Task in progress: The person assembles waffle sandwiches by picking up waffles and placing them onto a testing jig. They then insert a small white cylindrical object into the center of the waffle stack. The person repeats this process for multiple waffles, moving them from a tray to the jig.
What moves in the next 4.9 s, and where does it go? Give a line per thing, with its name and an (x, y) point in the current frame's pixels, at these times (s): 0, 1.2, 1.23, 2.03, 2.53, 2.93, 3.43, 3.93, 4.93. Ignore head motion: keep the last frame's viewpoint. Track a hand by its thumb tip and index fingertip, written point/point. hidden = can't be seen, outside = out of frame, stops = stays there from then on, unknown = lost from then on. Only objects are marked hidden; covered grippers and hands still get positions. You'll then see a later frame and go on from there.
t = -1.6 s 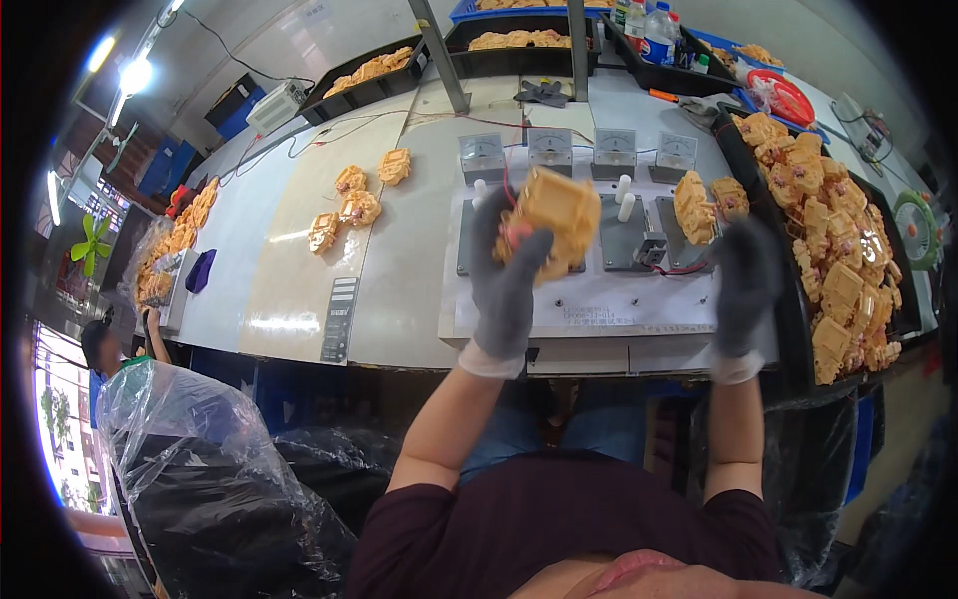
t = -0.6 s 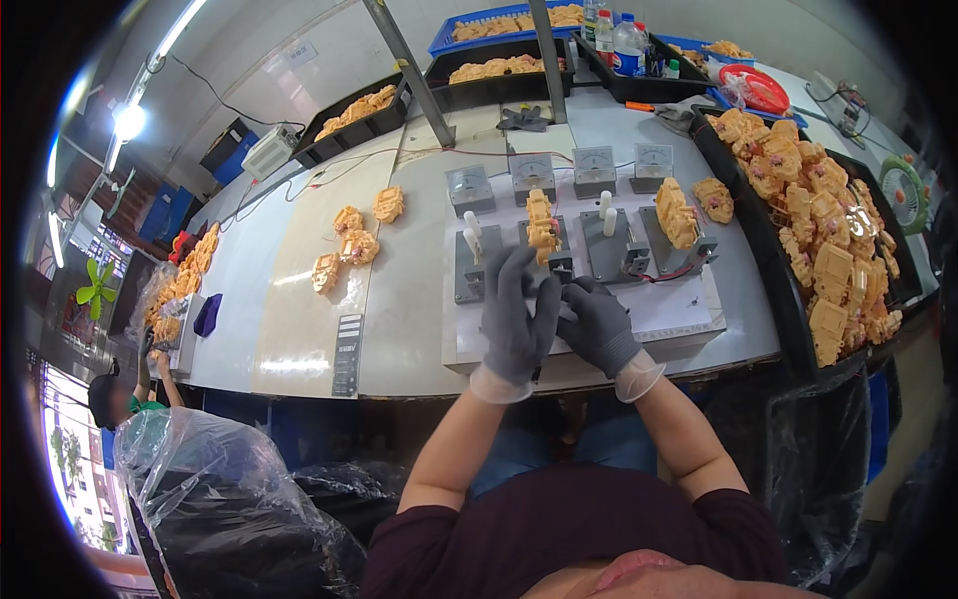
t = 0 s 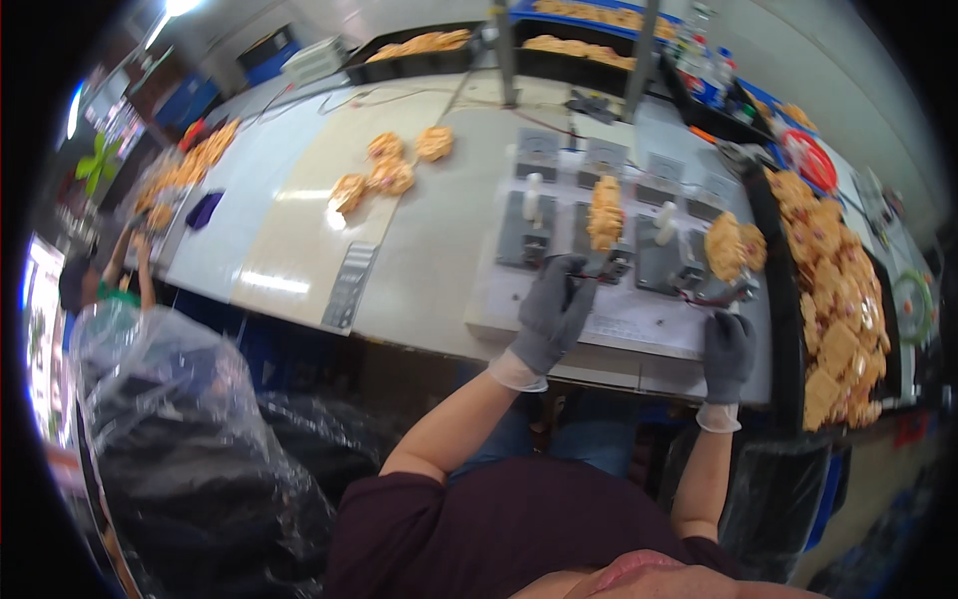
tan plastic gearbox with wires: (724, 247) (724, 247) (724, 247) (724, 247) (724, 247) (724, 247) (724, 247) (731, 242) (758, 267)
tan plastic gearbox with wires: (347, 193) (349, 273) (348, 272) (543, 310) (750, 351) (748, 351) (748, 358) (747, 358) (760, 311)
left hand: (584, 284)/(580, 264) (361, 286)/(339, 277) (358, 286)/(337, 278) (551, 336)/(538, 285) (725, 367)/(738, 333) (728, 371)/(737, 338) (726, 381)/(732, 355) (728, 376)/(745, 344) (749, 321)/(733, 270)
right hand: (715, 323)/(721, 314) (719, 327)/(723, 334) (718, 325)/(722, 334) (716, 322)/(717, 333) (746, 352)/(732, 324) (747, 361)/(732, 331) (720, 337)/(732, 314) (726, 254)/(741, 212) (730, 317)/(750, 294)

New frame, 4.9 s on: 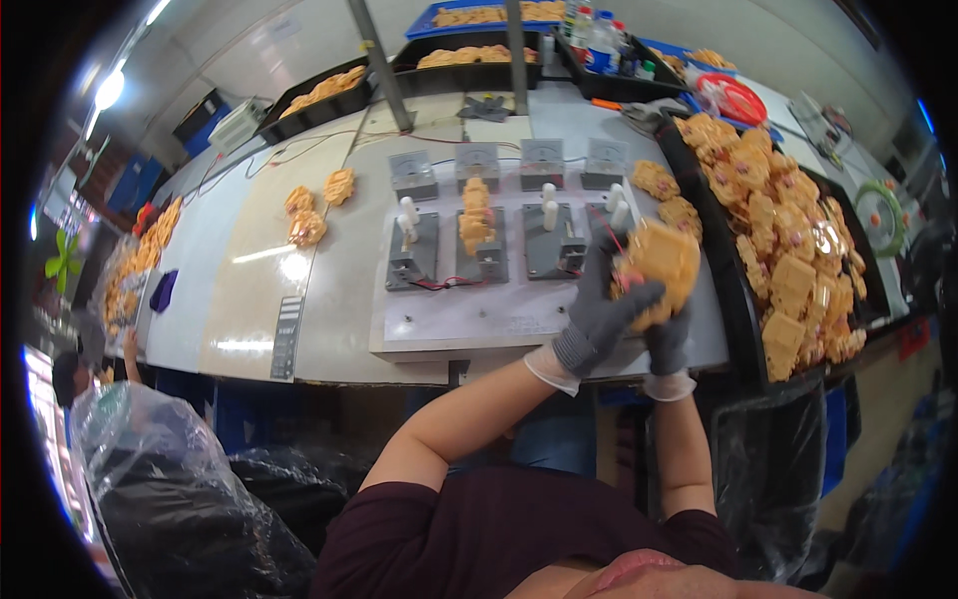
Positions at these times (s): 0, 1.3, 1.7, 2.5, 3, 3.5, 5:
tan plastic gearbox with wires: (659, 270) (622, 212) stops
tan plastic gearbox with wires: (340, 186) (340, 186) (340, 186) (341, 187) (364, 256) (368, 260) (504, 320)
tan plastic gearbox with wires: (307, 228) (307, 228) (307, 228) (302, 223) (308, 285) (313, 298) (313, 298)
tan plastic gearbox with wires: (299, 201) (299, 201) (299, 201) (306, 193) (320, 238) (316, 250) (316, 250)
left hand: (652, 284)/(626, 233) (455, 337)/(456, 322) (407, 324)/(404, 311) (344, 194)/(325, 195) (350, 257)/(338, 250) (375, 275)/(359, 247) (499, 345)/(505, 305)
right hand: (648, 283)/(667, 252) (629, 294)/(645, 273) (484, 315)/(487, 308) (491, 331)/(494, 310) (487, 323)/(488, 303) (484, 320)/(486, 303) (527, 258)/(529, 248)

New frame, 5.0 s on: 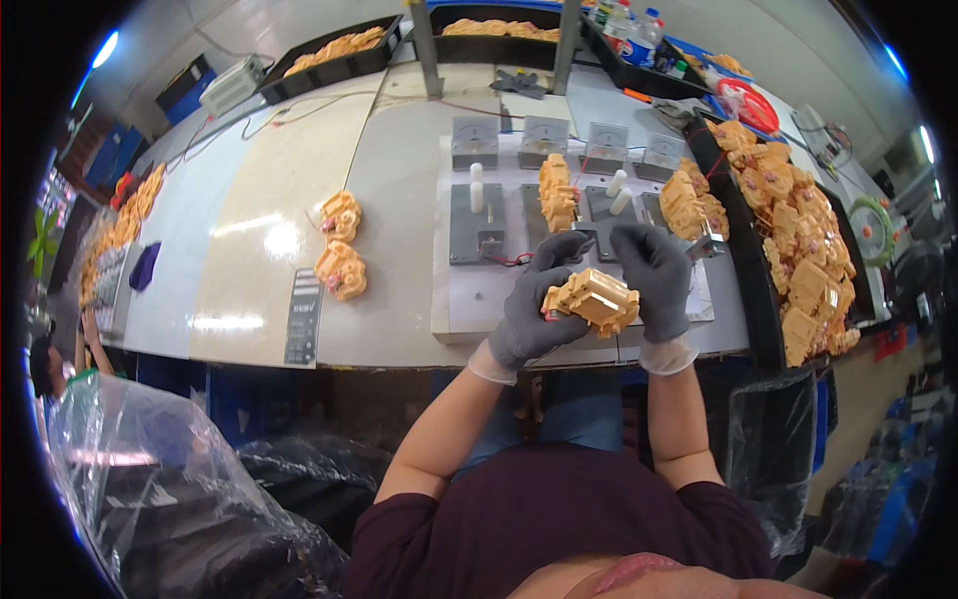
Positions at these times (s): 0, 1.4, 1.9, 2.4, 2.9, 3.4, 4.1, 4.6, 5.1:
tan plastic gearbox with wires: (593, 301) (562, 171) (566, 174) (556, 191) stops
tan plastic gearbox with wires: (341, 271) (341, 271) (341, 271) (341, 271) (341, 271) (341, 271) (314, 276) (443, 211) (712, 310)
left hand: (585, 325)/(590, 286) (544, 175)/(529, 148) (582, 183)/(569, 152) (551, 264)/(542, 239) (559, 261)/(552, 245) (430, 266)/(423, 252) (331, 280)/(311, 288) (454, 245)/(427, 206) (701, 324)/(706, 295)
right hand: (609, 240)/(610, 231) (643, 269)/(663, 234) (564, 290)/(569, 250) (546, 290)/(557, 264) (691, 279)/(695, 277) (692, 279)/(694, 285) (688, 283)/(692, 288) (685, 282)/(690, 288) (680, 291)/(701, 266)

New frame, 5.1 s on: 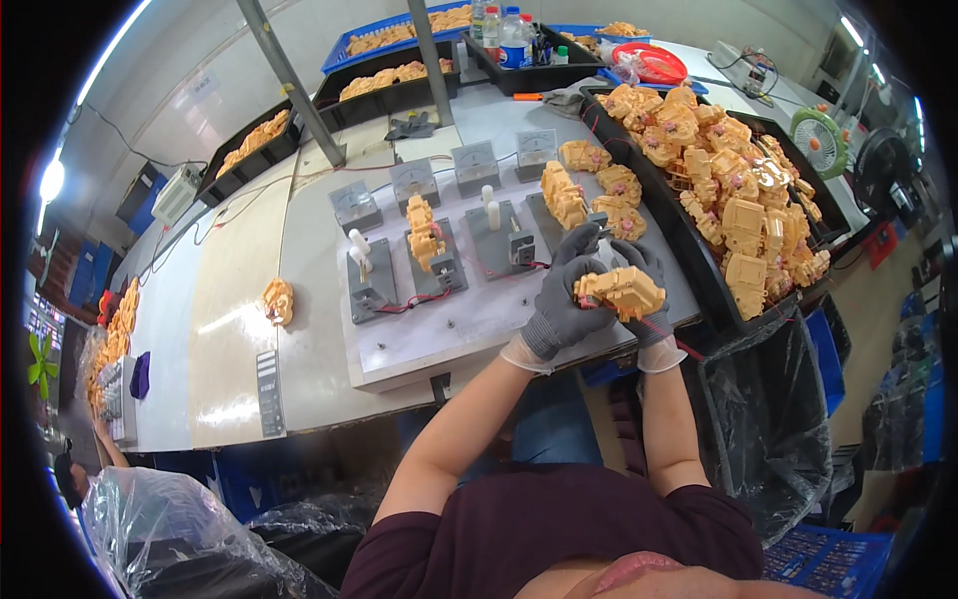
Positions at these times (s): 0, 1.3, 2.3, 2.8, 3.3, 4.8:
tan plastic gearbox with wires: (563, 196) (634, 178) (625, 184) (625, 184) hidden hidden
tan plastic gearbox with wires: (621, 292) (604, 258) (564, 195) stops
tan plastic gearbox with wires: (278, 301) (278, 301) (278, 301) (278, 301) (273, 298) (476, 369)
left hand: (613, 310)/(610, 279) (591, 259)/(564, 220) (585, 304)/(580, 269) (496, 384)/(496, 374) (298, 293)/(282, 291) (480, 396)/(470, 352)
right hand: (599, 280)/(614, 248) (626, 190)/(626, 162) (594, 276)/(606, 243) (503, 323)/(496, 311) (453, 326)/(456, 318) (466, 324)/(464, 300)

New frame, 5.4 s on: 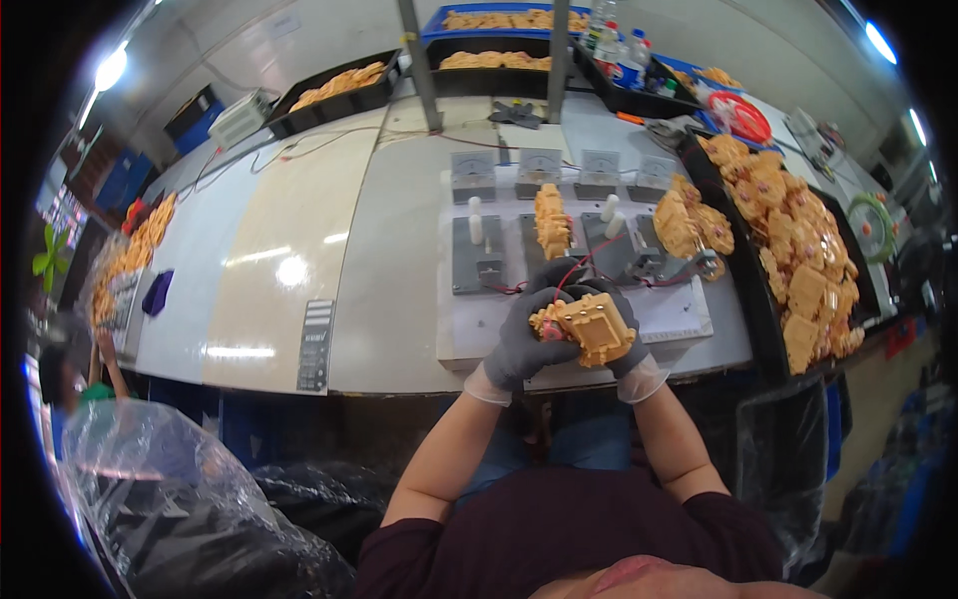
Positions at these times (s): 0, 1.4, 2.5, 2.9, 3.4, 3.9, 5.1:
tan plastic gearbox with wires: (587, 326) (589, 302) (554, 185) (567, 225) (553, 221) stops
left hand: (570, 353)/(572, 316) (588, 328)/(573, 285) (569, 195)/(558, 179) (580, 236)/(568, 199) (558, 283)/(550, 261) (556, 278)/(550, 259) (562, 305)/(554, 276)
right hand: (564, 322)/(564, 297) (717, 261)/(729, 237) (577, 315)/(574, 273) (571, 307)/(570, 275) (580, 309)/(578, 290) (690, 297)/(695, 291) (699, 303)/(700, 307)

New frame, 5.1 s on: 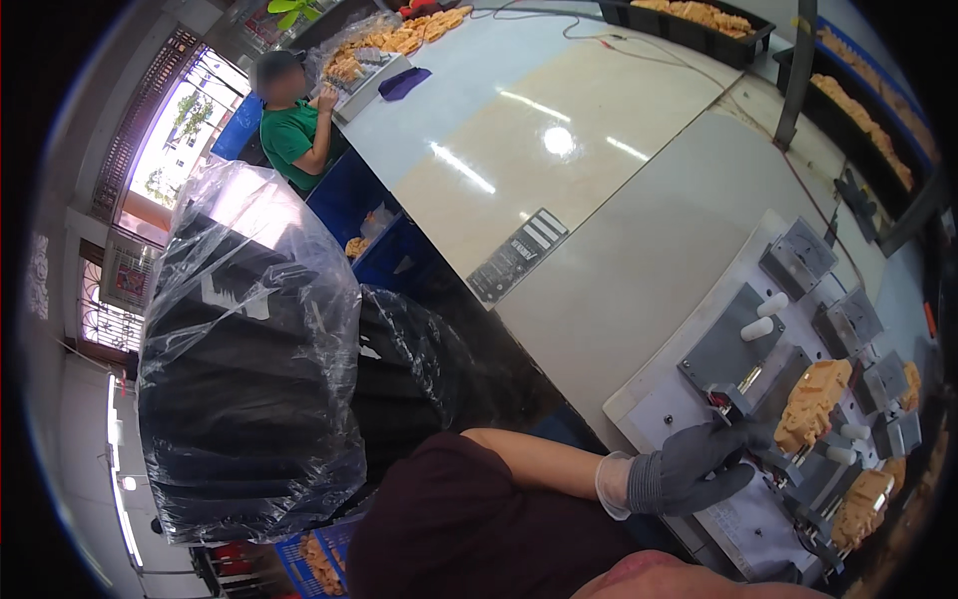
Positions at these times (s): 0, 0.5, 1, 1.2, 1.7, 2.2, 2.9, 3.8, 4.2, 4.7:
left hand: (737, 475)/(763, 442) (772, 454)/(782, 429) (740, 477)/(757, 471) (730, 570)/(741, 583) outside outside (740, 587)/(754, 589) (748, 586)/(761, 578) stops
right hand: (797, 567)/(795, 566) (802, 560)/(820, 555) (792, 556)/(815, 556) (786, 556)/(809, 554) (775, 562)/(803, 553) (776, 560)/(806, 556) (774, 563)/(810, 558) (781, 560)/(811, 555) stops

